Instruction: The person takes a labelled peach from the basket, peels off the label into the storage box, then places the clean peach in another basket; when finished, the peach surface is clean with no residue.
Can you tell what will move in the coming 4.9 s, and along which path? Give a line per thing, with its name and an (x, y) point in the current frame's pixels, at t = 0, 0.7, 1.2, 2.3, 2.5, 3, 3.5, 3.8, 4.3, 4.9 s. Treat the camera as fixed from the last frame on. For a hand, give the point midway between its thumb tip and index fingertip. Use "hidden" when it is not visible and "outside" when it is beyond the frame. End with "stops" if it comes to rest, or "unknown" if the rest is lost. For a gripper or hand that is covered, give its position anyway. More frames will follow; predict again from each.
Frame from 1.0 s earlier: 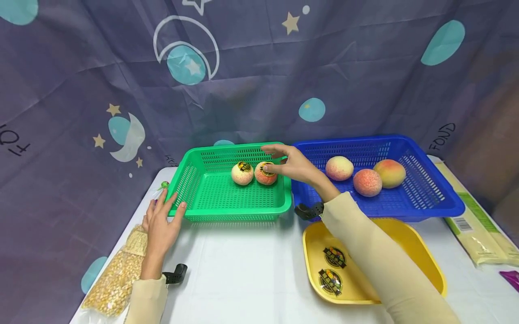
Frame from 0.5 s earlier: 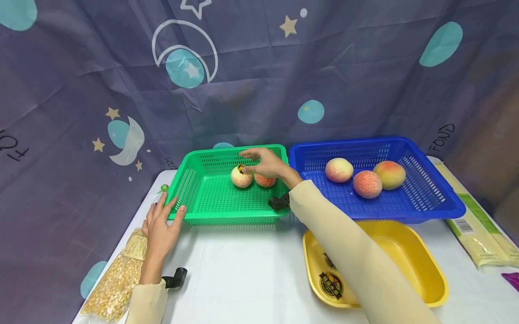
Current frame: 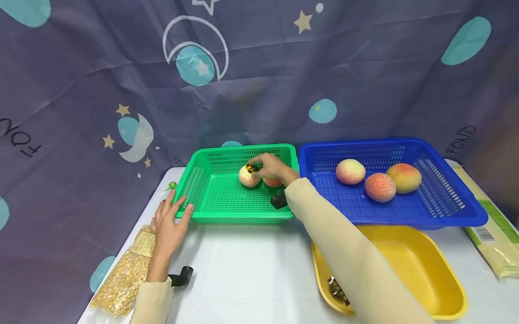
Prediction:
pale yellow peach: (249, 176) (241, 183) (241, 186) (236, 190) (236, 189) (238, 174) (252, 192) (260, 218) (267, 260) (271, 260)
round black and yellow label: (251, 168) (240, 178) (241, 181) (232, 189) (231, 186) (234, 171) (250, 188) (259, 216) (263, 260) (269, 256)
right hand: (256, 170) (247, 182) (243, 185) (241, 191) (240, 188) (245, 173) (259, 191) (268, 218) (273, 261) (278, 257)

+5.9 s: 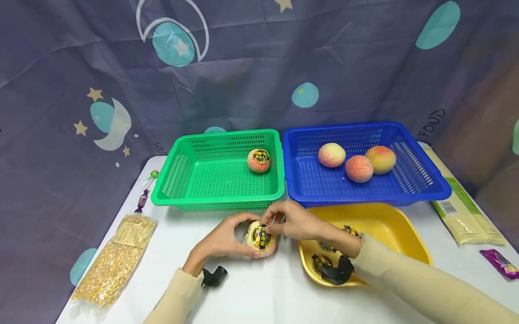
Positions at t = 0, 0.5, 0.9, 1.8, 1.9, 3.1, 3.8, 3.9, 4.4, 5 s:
pale yellow peach: (261, 239) (263, 237) (262, 236) (262, 235) (263, 235) (262, 238) (267, 234) (269, 231) (297, 185) (334, 160)
round black and yellow label: (261, 237) (264, 233) (280, 229) (351, 256) (353, 263) (356, 269) stops
left hand: (269, 239) (271, 235) (270, 234) (270, 233) (270, 233) (269, 237) (275, 234) (278, 231) (307, 186) (348, 159)
right hand: (272, 231) (273, 228) (289, 221) (352, 248) (357, 258) (400, 192) (423, 174) stops

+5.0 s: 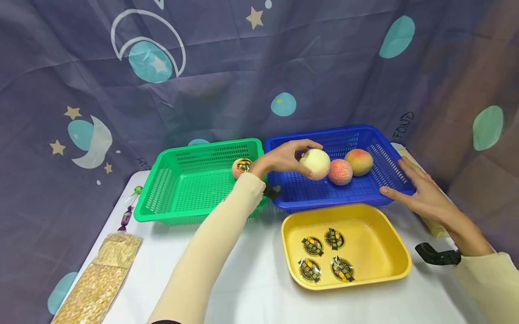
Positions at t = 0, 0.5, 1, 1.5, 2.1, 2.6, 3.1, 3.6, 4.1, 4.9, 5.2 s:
pale yellow peach: (315, 165) (319, 173) (317, 178) stops
left hand: (327, 163) (329, 172) (327, 173) (327, 165) (291, 157) (223, 167) (179, 181) (157, 195) (159, 198) stops

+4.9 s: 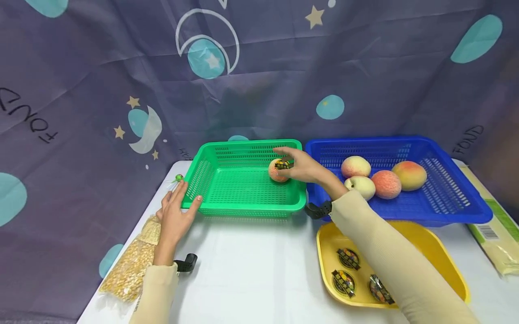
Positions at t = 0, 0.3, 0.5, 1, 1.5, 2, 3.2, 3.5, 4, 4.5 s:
red-orange peach: (280, 170) (278, 170) (278, 170) (278, 169) (275, 169) (268, 173) (261, 184) (260, 185) (261, 186) (259, 182)
round black and yellow label: (283, 165) (280, 165) (279, 165) (277, 162) (274, 163) (266, 168) (258, 182) (256, 183) (257, 183) (255, 180)
right hand: (282, 161) (275, 162) (275, 164) (274, 160) (277, 160) (277, 165) (268, 181) stops

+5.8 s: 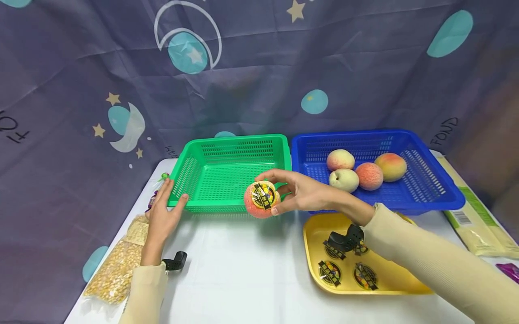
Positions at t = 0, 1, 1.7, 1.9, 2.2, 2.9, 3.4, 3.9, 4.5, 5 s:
red-orange peach: (262, 200) (265, 241) (269, 241) (270, 240) (269, 240) (273, 245) stops
round black and yellow label: (263, 195) (262, 239) (270, 238) (272, 236) (270, 239) (276, 241) (276, 238) (300, 232) (359, 238) (381, 251)
left hand: (185, 188) (211, 197) (264, 236) (270, 238) (275, 235) (283, 245) stops
right hand: (270, 198) (271, 240) (278, 238) (278, 238) (277, 237) (282, 233) (284, 231) (311, 225) (360, 227) (382, 248)

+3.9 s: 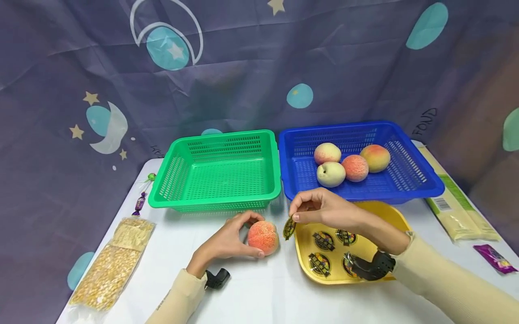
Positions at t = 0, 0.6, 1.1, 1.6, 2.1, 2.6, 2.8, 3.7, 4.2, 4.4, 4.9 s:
red-orange peach: (263, 238) (264, 238) (265, 238) (265, 238) (265, 238) (264, 238) (265, 237) (274, 232) (284, 184) (293, 165) (319, 147)
round black and yellow label: (289, 228) (345, 230) (367, 242) (370, 240) (375, 247) (378, 256) stops
right hand: (300, 220) (347, 219) (368, 238) (370, 243) (374, 250) (374, 248) (375, 245) (415, 166) stops

